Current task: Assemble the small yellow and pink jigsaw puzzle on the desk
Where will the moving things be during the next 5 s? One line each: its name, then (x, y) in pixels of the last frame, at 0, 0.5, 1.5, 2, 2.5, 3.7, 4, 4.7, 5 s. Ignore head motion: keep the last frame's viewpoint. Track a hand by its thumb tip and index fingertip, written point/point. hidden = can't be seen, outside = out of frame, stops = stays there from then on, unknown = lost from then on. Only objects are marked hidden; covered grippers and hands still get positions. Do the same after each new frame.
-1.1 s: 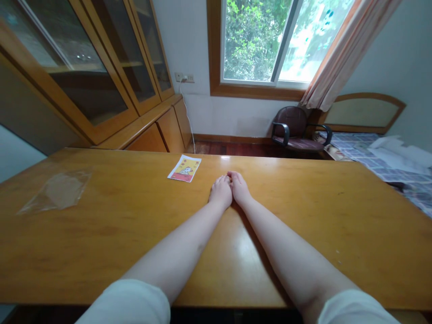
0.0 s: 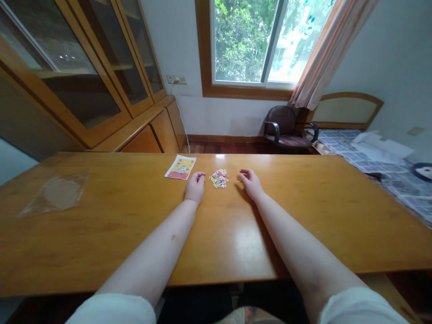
pile of jigsaw puzzle pieces: (219, 178) (219, 178) (219, 178) (219, 178) (219, 178) (225, 188) stops
left hand: (202, 177)/(205, 176) (216, 189)/(203, 174) unknown
right hand: (240, 175)/(240, 171) (230, 190)/(241, 171) unknown

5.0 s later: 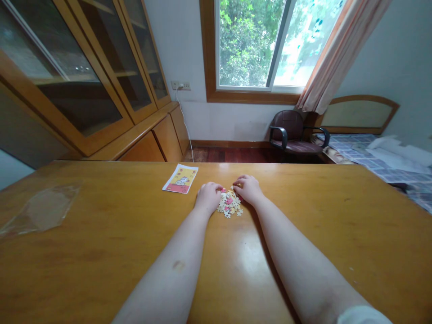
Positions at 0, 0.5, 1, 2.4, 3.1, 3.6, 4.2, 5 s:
pink jigsaw piece: (223, 190) (224, 191) (223, 190) (223, 183) (221, 182) (220, 181) stops
right hand: (234, 187)/(233, 186) (237, 184)/(236, 185) (237, 187)/(232, 188) (231, 183)/(230, 183) (224, 195)/(220, 190) (237, 181)/(234, 184) (232, 181)/(228, 184) (233, 185)/(232, 184)

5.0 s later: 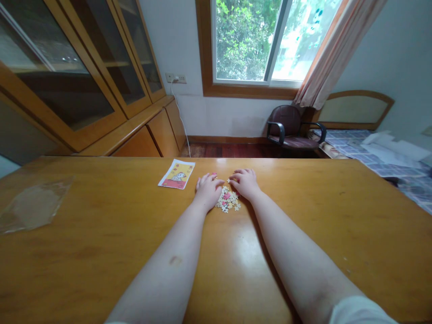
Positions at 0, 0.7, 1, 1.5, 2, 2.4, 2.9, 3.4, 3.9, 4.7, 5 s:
left hand: (219, 187)/(224, 183) (215, 187)/(221, 185) (214, 186)/(221, 184) (229, 195)/(228, 194) (228, 190)/(229, 191) (217, 180)/(216, 179) (205, 182)/(209, 181) (206, 185)/(211, 184) (213, 187)/(222, 181) stops
right hand: (230, 180)/(229, 179) (232, 177)/(233, 180) (234, 177)/(235, 180) (236, 174)/(236, 177) (236, 174)/(236, 177) (236, 174)/(236, 177) (236, 174)/(236, 177) (235, 173)/(235, 178) (227, 179)/(224, 183) (227, 183)/(226, 180) (227, 183)/(227, 183)

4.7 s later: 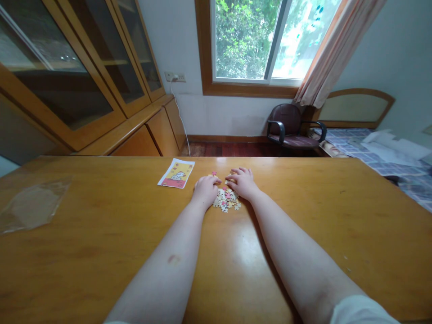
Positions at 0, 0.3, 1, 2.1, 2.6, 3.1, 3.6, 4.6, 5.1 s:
right hand: (227, 182)/(226, 179) (227, 182)/(227, 183) (229, 187)/(222, 188) (230, 180)/(226, 181) (225, 185)/(223, 188) (224, 185)/(222, 187) (224, 185)/(222, 187) (228, 179)/(228, 182) (221, 196)/(222, 192)

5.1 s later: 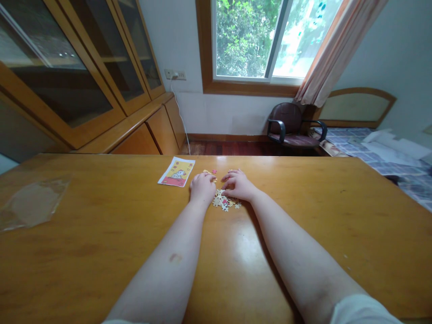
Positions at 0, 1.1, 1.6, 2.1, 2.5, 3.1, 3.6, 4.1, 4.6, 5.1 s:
left hand: (210, 184)/(216, 179) (203, 178)/(209, 173) (204, 177)/(209, 174) (209, 182)/(214, 181) (206, 181)/(207, 183) (210, 182)/(215, 183) (208, 180)/(213, 180) (206, 179)/(211, 179) (206, 178)/(209, 181) (207, 177)/(211, 178)
right hand: (222, 195)/(222, 191) (228, 183)/(223, 182) (217, 193)/(214, 192) (218, 193)/(218, 193) (221, 191)/(219, 190) (220, 191)/(222, 191) (225, 186)/(220, 189) (218, 192)/(213, 188) (216, 199)/(211, 192) (219, 194)/(213, 192)

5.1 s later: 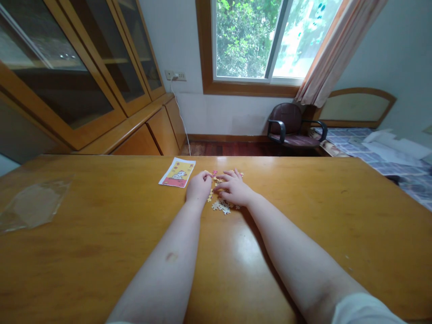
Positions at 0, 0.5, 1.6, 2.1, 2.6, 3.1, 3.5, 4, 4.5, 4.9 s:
pile of jigsaw puzzle pieces: (222, 205) (222, 205) (228, 203) stops
left hand: (208, 177)/(212, 178) (205, 179)/(212, 177) (215, 184)/(220, 182) (214, 184)/(220, 181) (222, 191)/(231, 187) (221, 191)/(230, 187) (221, 190)/(229, 189) (222, 190)/(229, 190) (222, 191)/(231, 190) (215, 185)/(220, 184)
right hand: (220, 194)/(214, 192) (215, 199)/(214, 197) (228, 174)/(226, 183) (229, 173)/(227, 185) (235, 169)/(232, 177) (234, 169)/(233, 181) (232, 170)/(233, 184) (231, 171)/(230, 181) stops

